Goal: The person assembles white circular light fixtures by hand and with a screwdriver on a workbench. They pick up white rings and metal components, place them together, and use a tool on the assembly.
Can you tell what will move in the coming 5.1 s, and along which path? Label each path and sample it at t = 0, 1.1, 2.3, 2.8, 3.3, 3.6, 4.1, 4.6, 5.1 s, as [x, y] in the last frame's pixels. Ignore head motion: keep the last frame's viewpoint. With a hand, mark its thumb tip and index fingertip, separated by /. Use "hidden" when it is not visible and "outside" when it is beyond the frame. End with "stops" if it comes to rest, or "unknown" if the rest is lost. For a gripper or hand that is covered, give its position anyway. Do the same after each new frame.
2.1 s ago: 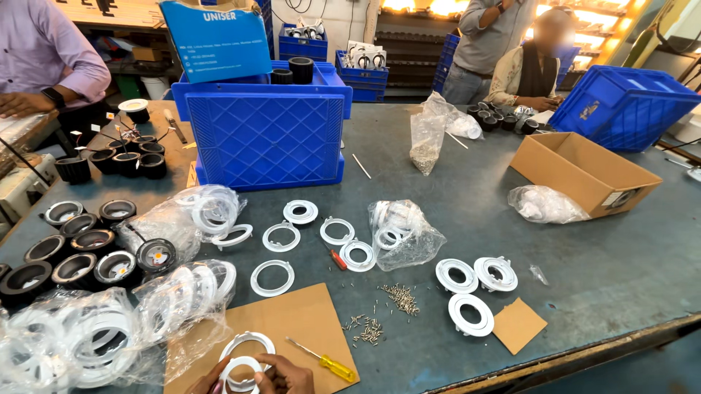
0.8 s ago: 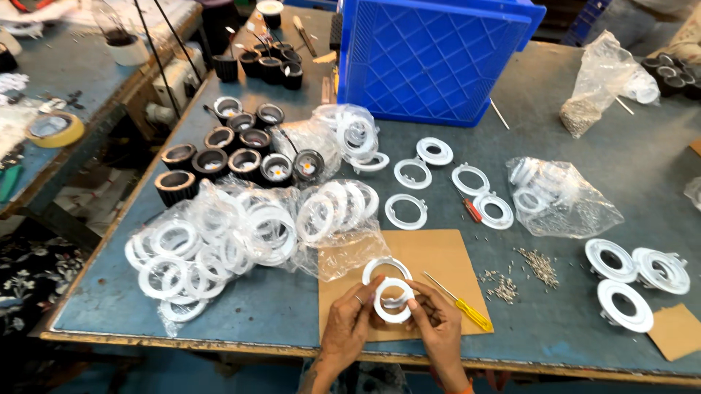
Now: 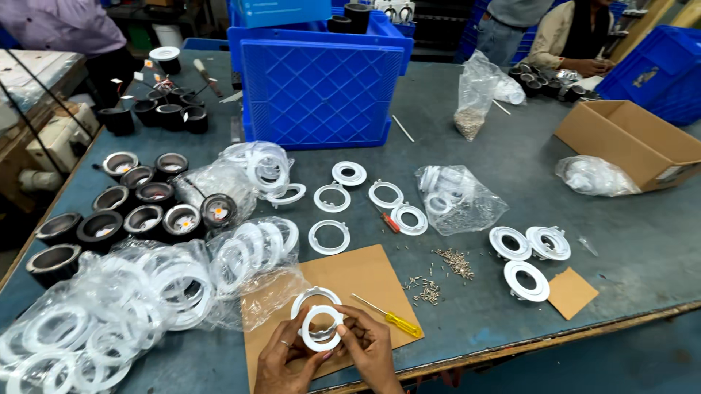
small white inner ring: [322, 328] [320, 328] [317, 328] [319, 328] [328, 328] [328, 329] [357, 384] outside outside
left hand: [326, 354]/[308, 302] [322, 349]/[304, 306] [297, 333]/[297, 309] [315, 351]/[304, 308] [314, 340]/[312, 305] [342, 356]/[312, 303] outside/[332, 346] outside/[338, 380] outside/[339, 377]
right hand: [338, 327]/[334, 309] [337, 329]/[334, 309] [337, 328]/[333, 310] [339, 330]/[336, 311] [347, 324]/[341, 306] stops

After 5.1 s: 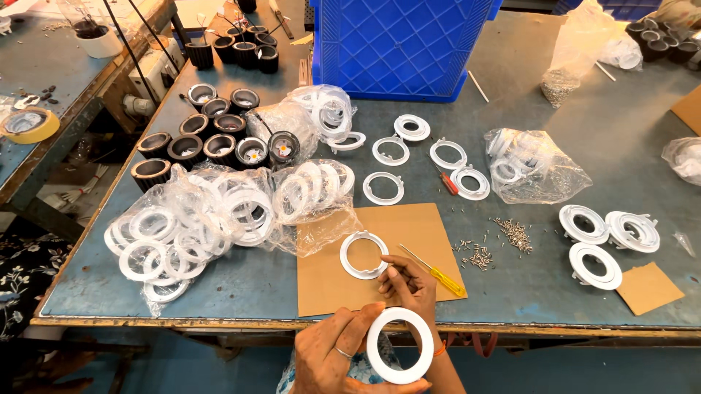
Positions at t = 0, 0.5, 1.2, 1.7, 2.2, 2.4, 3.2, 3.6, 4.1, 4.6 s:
small white inner ring: [400, 346] [393, 332] [354, 281] [351, 279] [358, 279] [355, 277] [363, 260] stops
left hand: [419, 380]/[375, 304] [416, 363]/[366, 294] [364, 304]/[356, 269] [353, 297]/[356, 258] [349, 298]/[367, 265] [348, 289]/[369, 266] [368, 292]/[335, 230] [364, 286]/[335, 224] stops
right hand: [390, 270]/[383, 258] [389, 269]/[383, 256] [387, 269]/[377, 262] [377, 275]/[372, 269] [376, 277]/[375, 280] [375, 282]/[370, 277] [371, 282]/[376, 265] [373, 281]/[379, 265] [378, 273]/[378, 265] [384, 261]/[384, 253]

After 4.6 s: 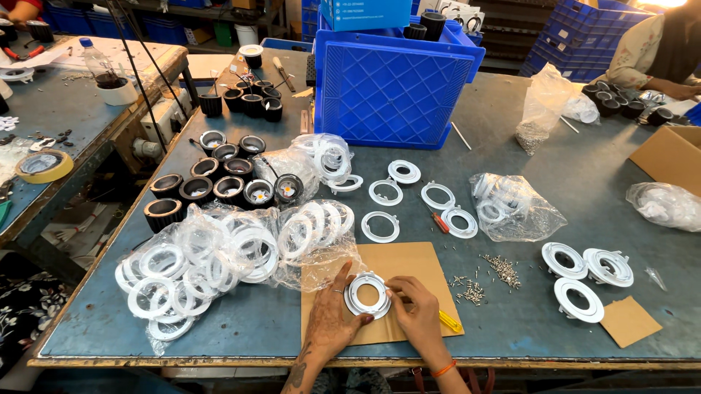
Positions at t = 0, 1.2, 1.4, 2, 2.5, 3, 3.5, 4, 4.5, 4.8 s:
yellow-handled screwdriver: [442, 315] [528, 300] [538, 298] [524, 299] [517, 298] [516, 300] [535, 299] [415, 342] [382, 344] [380, 343]
left hand: [371, 322]/[346, 257] [372, 315]/[346, 265] [375, 312]/[360, 277] [459, 301]/[462, 281] [461, 287]/[466, 279] [459, 279]/[475, 270] [432, 294]/[427, 277] [347, 314]/[344, 309] [352, 317]/[349, 309] [353, 318]/[352, 305]
right hand: [389, 292]/[388, 284] [534, 302]/[530, 290] [527, 302]/[536, 284] [511, 303]/[524, 285] [506, 304]/[517, 285] [505, 306]/[516, 286] [521, 297]/[530, 284] [419, 354]/[416, 334] [389, 360]/[382, 336] [385, 355]/[378, 333]

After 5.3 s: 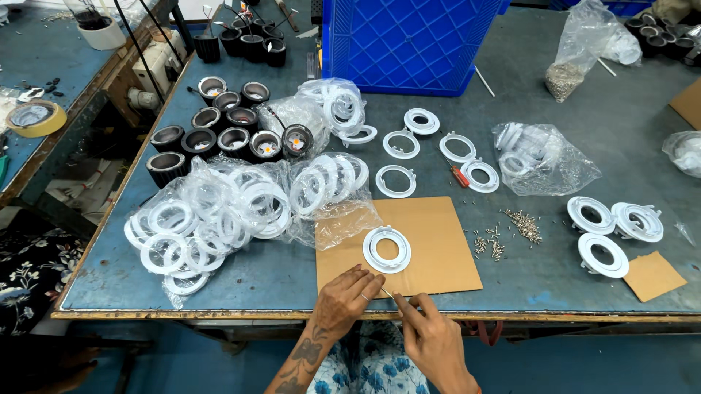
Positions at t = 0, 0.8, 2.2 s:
yellow-handled screwdriver: [402, 305] [423, 315] [420, 305]
small metal screw: [381, 278] [399, 277] [400, 278]
left hand: [373, 290]/[379, 275] [383, 277]/[386, 254] [395, 283]/[399, 266]
right hand: [405, 316]/[395, 294] [422, 324]/[421, 300] [427, 329]/[419, 300]

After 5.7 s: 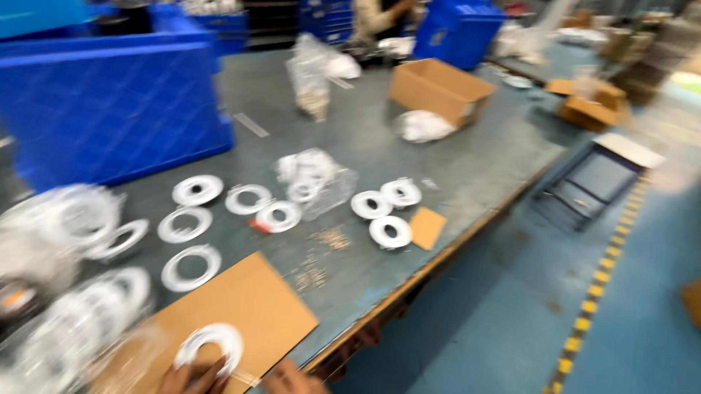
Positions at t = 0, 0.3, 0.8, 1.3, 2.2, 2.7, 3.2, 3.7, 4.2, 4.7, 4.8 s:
small white inner ring: [208, 353] [210, 351] [210, 348] [209, 350] [209, 350] [210, 352] [203, 347] [203, 345] [200, 344] [188, 345] [188, 344]
white outer ring with tabs: [208, 353] [210, 351] [210, 348] [209, 350] [209, 350] [210, 352] [203, 347] [203, 345] [200, 344] [188, 345] [188, 344]
yellow-handled screwdriver: [261, 384] [260, 386] [266, 385] [264, 388] [276, 376] [345, 266] [342, 269] stops
left hand: [226, 373]/[228, 355] [219, 378]/[220, 358] [221, 374]/[223, 353] [220, 375]/[221, 354] [220, 378]/[221, 357] [233, 366]/[191, 339] [221, 361]/[171, 311] [227, 353]/[170, 314] [230, 344]/[167, 307] [218, 356]/[160, 303] [225, 349]/[157, 307]
right hand: outside/[271, 389] [261, 393]/[260, 378] [263, 389]/[261, 373] [256, 388]/[257, 369] [269, 381]/[267, 362] [338, 265]/[340, 257] [333, 266]/[335, 258] stops

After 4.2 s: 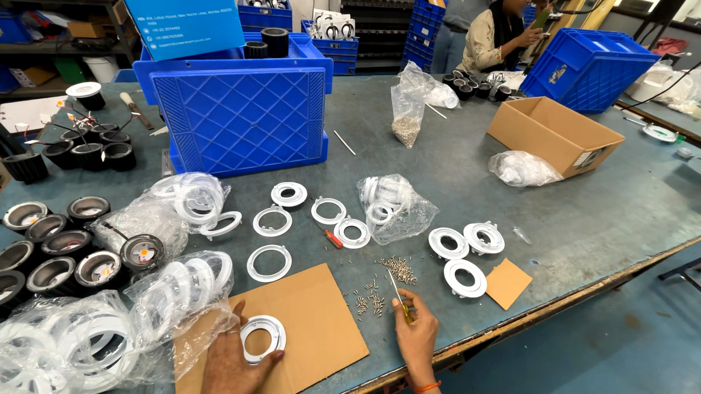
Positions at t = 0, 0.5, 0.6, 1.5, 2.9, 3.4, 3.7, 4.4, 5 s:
yellow-handled screwdriver: [402, 304] [401, 305] [401, 303] [401, 304] [402, 307] [402, 306] [406, 305] [300, 392] outside
small metal screw: hidden hidden hidden hidden hidden hidden hidden [255, 372] [237, 374]
left hand: [283, 351]/[239, 299] [270, 360]/[234, 294] [278, 355]/[232, 297] [329, 318]/[336, 288] [360, 307]/[370, 299] [284, 337]/[287, 331] [236, 351]/[246, 352] [247, 363]/[253, 365] [229, 363]/[241, 371]
right hand: [395, 301]/[399, 292] [394, 299]/[399, 291] [394, 298]/[399, 290] [394, 300]/[399, 291] [396, 302]/[401, 294] [395, 304]/[400, 295] [398, 304]/[404, 294] outside/[287, 380] outside/[279, 391]

